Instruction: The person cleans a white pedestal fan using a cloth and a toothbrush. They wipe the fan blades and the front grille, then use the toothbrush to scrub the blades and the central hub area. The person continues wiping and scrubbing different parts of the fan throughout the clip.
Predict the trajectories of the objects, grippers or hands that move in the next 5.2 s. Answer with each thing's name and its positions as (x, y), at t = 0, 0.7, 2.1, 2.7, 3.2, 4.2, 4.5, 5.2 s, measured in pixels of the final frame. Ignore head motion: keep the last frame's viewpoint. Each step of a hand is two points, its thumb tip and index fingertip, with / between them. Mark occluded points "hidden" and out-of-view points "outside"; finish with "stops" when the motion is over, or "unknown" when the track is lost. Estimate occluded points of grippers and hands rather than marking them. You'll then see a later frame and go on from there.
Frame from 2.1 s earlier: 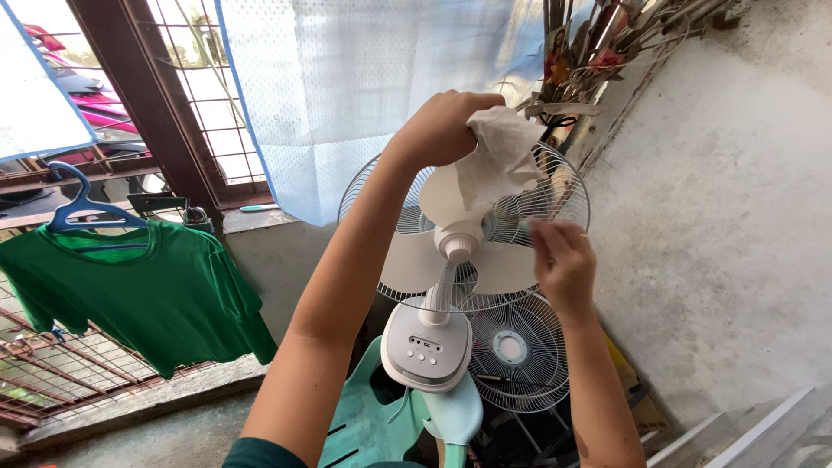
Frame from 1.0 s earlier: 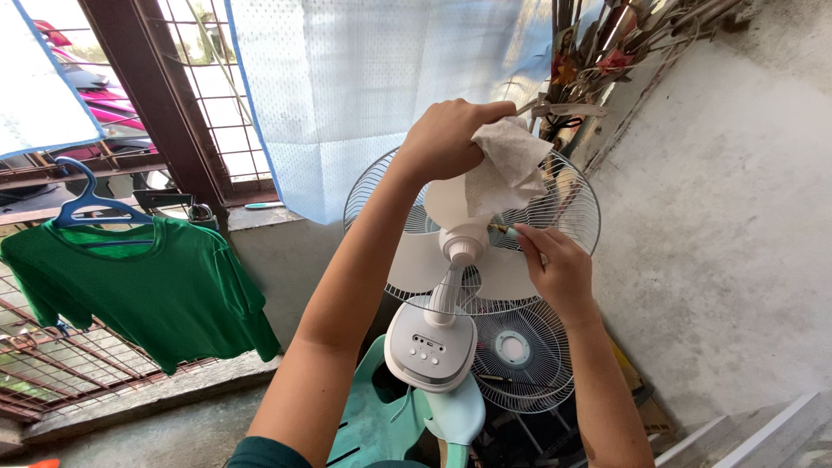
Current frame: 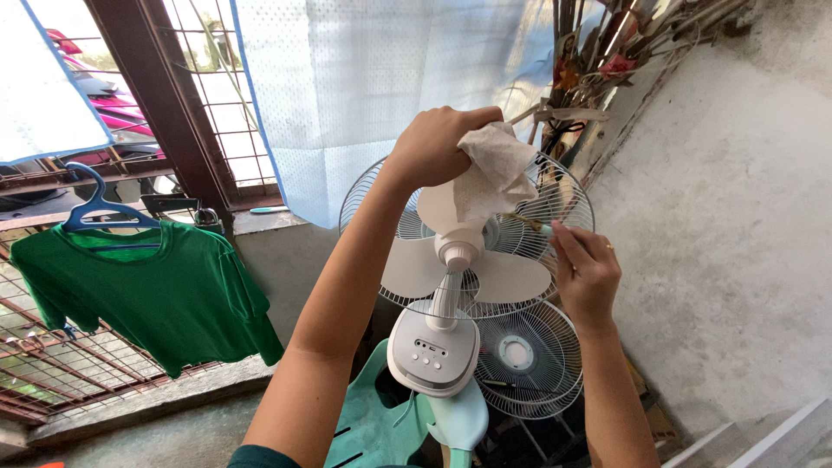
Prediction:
mint green toothbrush: (547, 231) (525, 225) (540, 231) (542, 231) (524, 239) (518, 244) (536, 247) (528, 245)
right hand: (550, 239)/(551, 222) (534, 234)/(533, 221) (547, 235)/(549, 226) (550, 235)/(553, 228) (534, 242)/(534, 235) (527, 247)/(528, 240) (546, 251)/(551, 243) (537, 253)/(539, 242)

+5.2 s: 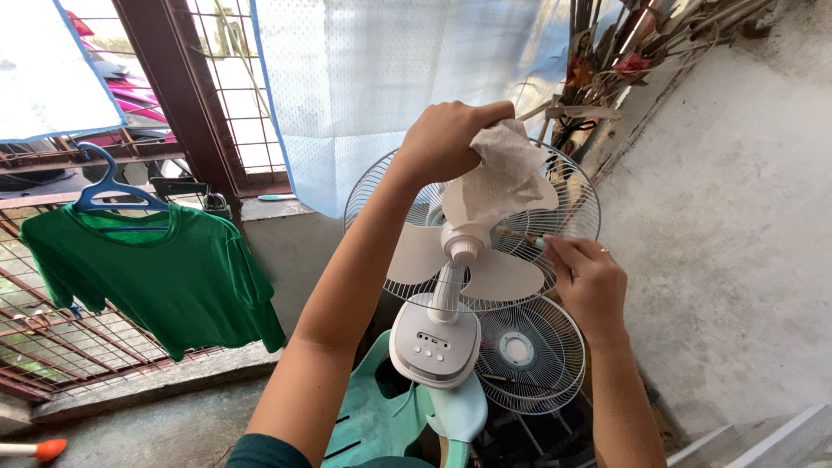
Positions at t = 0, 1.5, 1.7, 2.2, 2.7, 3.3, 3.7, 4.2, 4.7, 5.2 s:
white cloth: (503, 169) (512, 167) (515, 168) (518, 170) (518, 168) (522, 173) (517, 173) (513, 171) (523, 173) (526, 174)
mint green toothbrush: (537, 242) (518, 219) (526, 221) (522, 218) (529, 221) (532, 219) (514, 222) (564, 210) (486, 218) (475, 213)
left hand: (468, 152)/(507, 121) (483, 153)/(524, 116) (481, 153)/(523, 119) (491, 153)/(524, 122) (485, 153)/(523, 120) (499, 153)/(532, 122) (488, 155)/(525, 121) (478, 154)/(517, 124) (493, 156)/(532, 122) (499, 158)/(534, 124)
right hand: (546, 251)/(548, 239) (526, 224)/(527, 216) (530, 226)/(532, 219) (534, 224)/(526, 216) (530, 224)/(535, 216) (531, 219)/(538, 216) (522, 228)/(520, 224) (553, 208)/(564, 201) (499, 219)/(514, 215) (488, 215)/(493, 193)

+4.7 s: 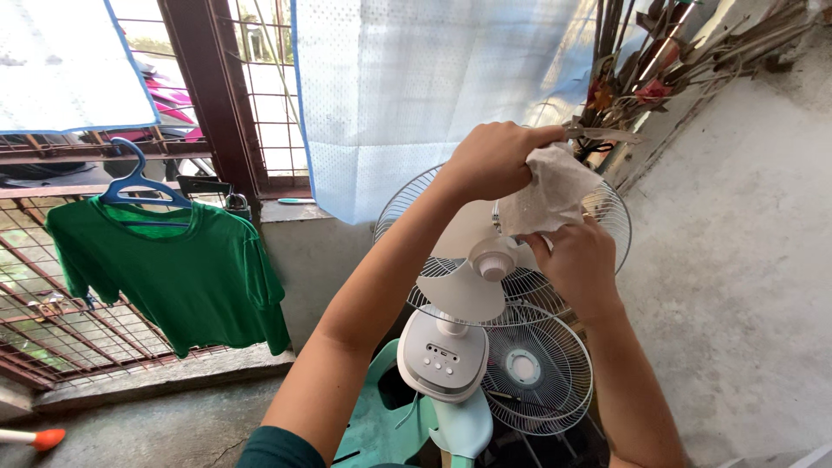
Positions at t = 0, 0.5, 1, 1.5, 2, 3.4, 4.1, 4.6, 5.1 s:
white cloth: (549, 190) (551, 190) (562, 189) (564, 193) (567, 193) (558, 193) (559, 190) (551, 187) (548, 188)
mint green toothbrush: (508, 231) (498, 226) (511, 223) (518, 222) (527, 223) (512, 226) (521, 227) (516, 223) (510, 226)
left hand: (520, 171)/(561, 141) (526, 174)/(562, 143) (522, 175)/(563, 140) (536, 173)/(567, 140) (542, 170)/(565, 138) (543, 170)/(561, 144) (540, 169)/(557, 142) (524, 168)/(548, 135) (530, 167)/(543, 141)
right hand: (522, 233)/(537, 230) (511, 229)/(517, 207) (529, 219)/(539, 184) (524, 219)/(539, 181) (547, 228)/(564, 197) (562, 228)/(574, 216) (550, 234)/(558, 219) (559, 232)/(563, 221) (554, 231)/(557, 219)

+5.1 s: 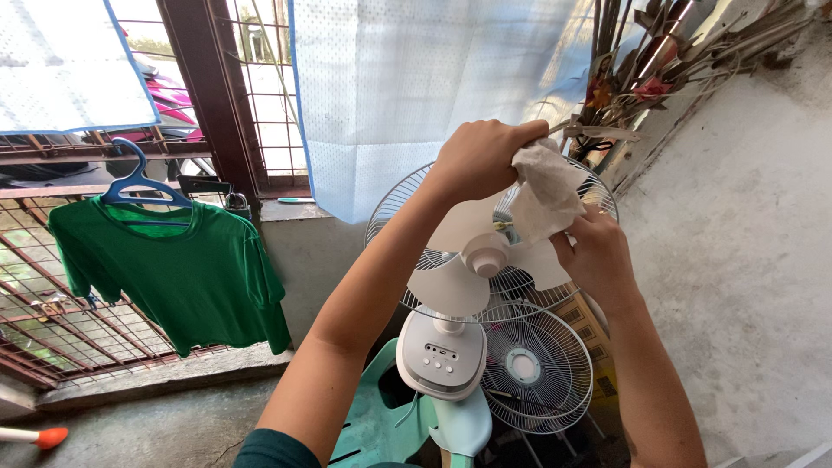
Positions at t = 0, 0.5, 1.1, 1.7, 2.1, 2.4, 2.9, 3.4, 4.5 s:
mint green toothbrush: (508, 226) (512, 232) (510, 232) (508, 231) (509, 227) (509, 226) (583, 227) (594, 238) (523, 283)
left hand: (528, 168)/(540, 142) (525, 173)/(543, 145) (535, 170)/(544, 148) (528, 170)/(541, 149) (523, 172)/(541, 145) (527, 171)/(544, 143) (527, 169)/(545, 143) (526, 168)/(546, 145) (511, 167)/(536, 139)
right hand: (552, 231)/(555, 220) (555, 233)/(560, 230) (546, 238)/(551, 233) (546, 235)/(554, 232) (551, 234)/(554, 227) (552, 235)/(555, 224) (572, 228)/(577, 223) (599, 233)/(603, 228) (525, 290)/(527, 278)

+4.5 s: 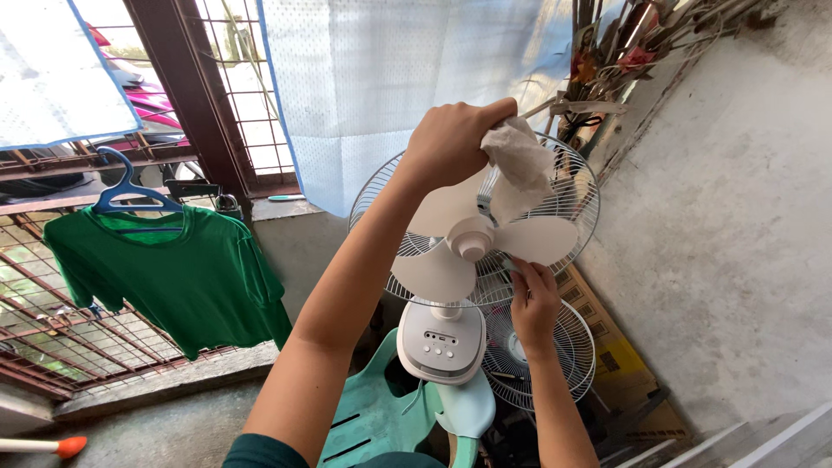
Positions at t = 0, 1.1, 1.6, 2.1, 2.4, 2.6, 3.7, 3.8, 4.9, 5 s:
mint green toothbrush: (511, 265) (530, 260) (536, 267) (483, 277) (482, 270) (483, 265) (479, 264) (474, 266) (482, 267) (472, 271)
left hand: (486, 149)/(508, 118) (486, 142)/(509, 115) (486, 140)/(510, 109) (482, 140)/(506, 111) (492, 142)/(510, 113) (495, 142)/(513, 113) (503, 136)/(508, 113) (502, 137)/(506, 112) (511, 138)/(515, 113) (514, 138)/(514, 114)
right hand: (514, 272)/(514, 260) (523, 261)/(532, 254) (535, 270)/(540, 268) (485, 272)/(484, 263) (483, 268)/(486, 259) (480, 273)/(484, 262) (475, 273)/(480, 253) (471, 274)/(479, 255) (477, 275)/(488, 253) (464, 281)/(475, 259)

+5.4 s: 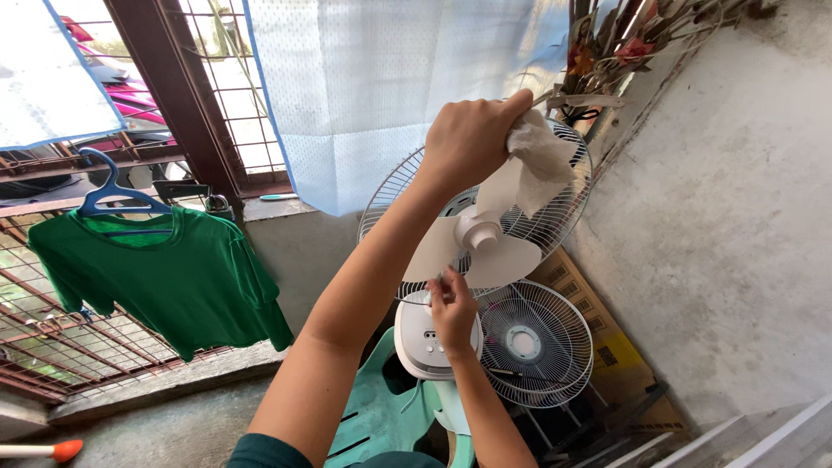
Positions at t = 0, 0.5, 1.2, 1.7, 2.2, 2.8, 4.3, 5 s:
mint green toothbrush: (442, 279) (438, 269) (448, 290) (453, 261) (453, 242) (458, 248) (470, 233) (456, 252)
left hand: (518, 131)/(518, 109) (518, 130)/(513, 110) (519, 127)/(518, 108) (521, 129)/(522, 111) (518, 128)/(522, 108) (519, 130)/(525, 110) (528, 126)/(536, 107) (525, 116)/(531, 102)
right hand: (429, 282)/(438, 268) (432, 274)/(444, 256) (445, 303)/(452, 279) (448, 273)/(453, 270) (444, 258)/(451, 246) (450, 252)/(457, 242) (464, 234)/(470, 228) (445, 260)/(451, 253)

